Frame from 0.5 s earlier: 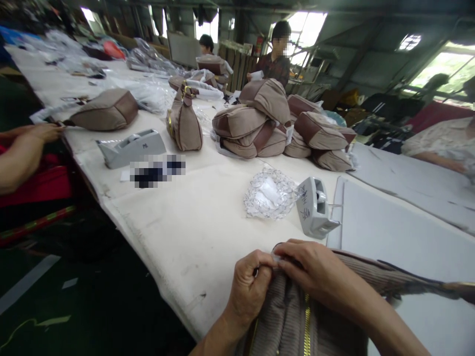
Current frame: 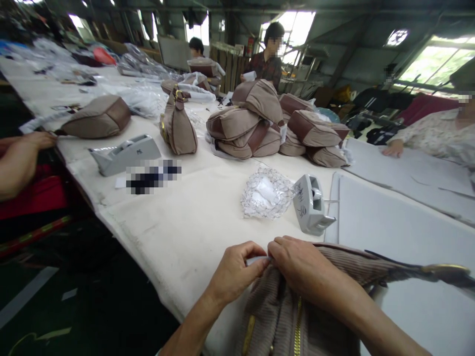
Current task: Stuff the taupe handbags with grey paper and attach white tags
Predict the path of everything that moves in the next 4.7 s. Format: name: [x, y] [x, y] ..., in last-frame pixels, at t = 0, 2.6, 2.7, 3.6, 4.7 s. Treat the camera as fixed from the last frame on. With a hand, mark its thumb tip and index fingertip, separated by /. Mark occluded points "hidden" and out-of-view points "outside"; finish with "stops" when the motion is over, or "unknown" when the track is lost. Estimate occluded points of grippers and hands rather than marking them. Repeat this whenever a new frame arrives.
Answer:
taupe corduroy handbag: [306, 307] [348, 354] [346, 351] outside outside
small white paper tag: [258, 259] [310, 285] [310, 287] [325, 297] [326, 302]
left hand: [265, 261]/[267, 259] [319, 283]/[315, 296] [320, 283]/[317, 295] [331, 299]/[332, 288] [335, 306]/[323, 313]
right hand: [281, 259]/[275, 265] [350, 300]/[364, 321] [318, 291]/[333, 307] [335, 298]/[347, 314] [330, 317]/[331, 317]

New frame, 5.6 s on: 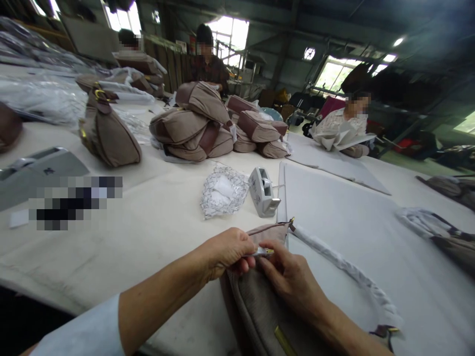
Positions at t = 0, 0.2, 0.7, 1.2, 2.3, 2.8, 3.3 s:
taupe corduroy handbag: [266, 307] [266, 309] [281, 297] [277, 290] [264, 279] [207, 170] [158, 75]
small white paper tag: [260, 251] [259, 254] [263, 254] [254, 256] [244, 261] hidden hidden
left hand: [262, 250]/[255, 257] [266, 249]/[256, 260] [258, 264]/[260, 263] [251, 261]/[255, 259] [248, 256]/[242, 249] unknown
right hand: [264, 260]/[258, 246] [262, 257]/[257, 253] [273, 244]/[256, 241] [258, 253]/[254, 256] unknown

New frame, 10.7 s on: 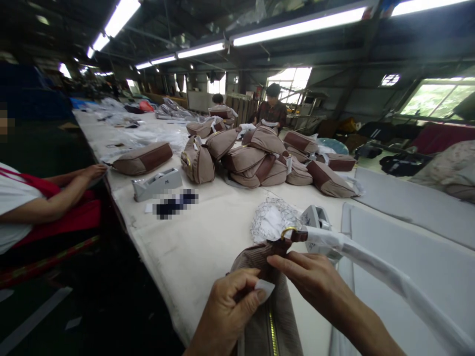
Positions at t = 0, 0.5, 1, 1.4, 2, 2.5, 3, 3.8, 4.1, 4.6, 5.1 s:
taupe corduroy handbag: [267, 307] [266, 307] [266, 309] [265, 308] [263, 306] [263, 307] [262, 303] [258, 298] [257, 301] [259, 299] [266, 304]
small white paper tag: [263, 289] [255, 287] [251, 289] [251, 289] [258, 265] [254, 265] [247, 262] [236, 269] [237, 270] [239, 270] [247, 274]
left hand: [265, 289]/[267, 297] [256, 289]/[253, 300] [254, 288]/[251, 299] [253, 289]/[252, 299] [262, 256]/[266, 262] [266, 266]/[265, 258] [253, 264]/[258, 261] [238, 266]/[245, 268] [237, 270]/[245, 271] [243, 268]/[243, 269] [244, 259]/[251, 269]
right hand: [291, 263]/[271, 260] [286, 265]/[272, 260] [286, 266]/[272, 260] [283, 268]/[271, 260] [279, 268]/[273, 252] [269, 257]/[267, 262] [259, 255]/[257, 261] [260, 255]/[259, 264] [260, 262]/[249, 259] [262, 265]/[251, 263] [267, 267]/[257, 260]

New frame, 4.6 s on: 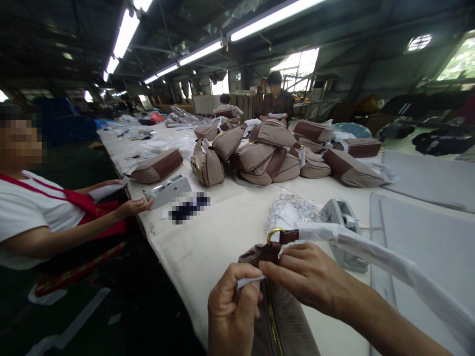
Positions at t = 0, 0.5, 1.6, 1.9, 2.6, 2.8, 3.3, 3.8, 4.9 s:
taupe corduroy handbag: [275, 316] [284, 322] [269, 322] [271, 321] [264, 320] [261, 317] [252, 315] [262, 324] [249, 321]
small white paper tag: [250, 281] [257, 284] [276, 284] [277, 283] [275, 284] [276, 284] [280, 285] [276, 296] [293, 300]
left hand: [255, 279]/[256, 279] [255, 269]/[265, 279] [273, 281]/[273, 297] [272, 280]/[273, 296] [271, 285]/[276, 297] [269, 285]/[275, 300] [265, 294]/[267, 271] [266, 294]/[272, 292] [264, 315]/[257, 266]

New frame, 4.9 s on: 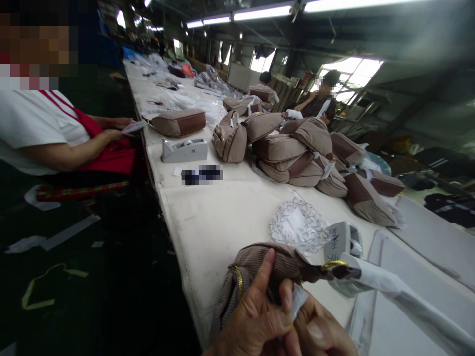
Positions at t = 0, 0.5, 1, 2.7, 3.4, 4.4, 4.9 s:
taupe corduroy handbag: [263, 307] [268, 319] [275, 302] [333, 333] [307, 330] [307, 332] [306, 328]
small white paper tag: [297, 301] [298, 309] [379, 339] stops
small white paper tag: hidden hidden hidden [289, 301] [251, 285] [278, 277] [272, 272]
left hand: [289, 310]/[270, 257] [311, 325]/[275, 261] [241, 264]/[247, 252] [292, 305]/[295, 312] [249, 285]/[244, 290] [279, 269]/[276, 278] [286, 277]/[279, 277]
right hand: [313, 316]/[287, 303] [322, 308]/[297, 311] [325, 270]/[323, 279] [305, 320]/[300, 301] [284, 288]/[278, 289] [301, 292]/[291, 266] [287, 277]/[287, 287]

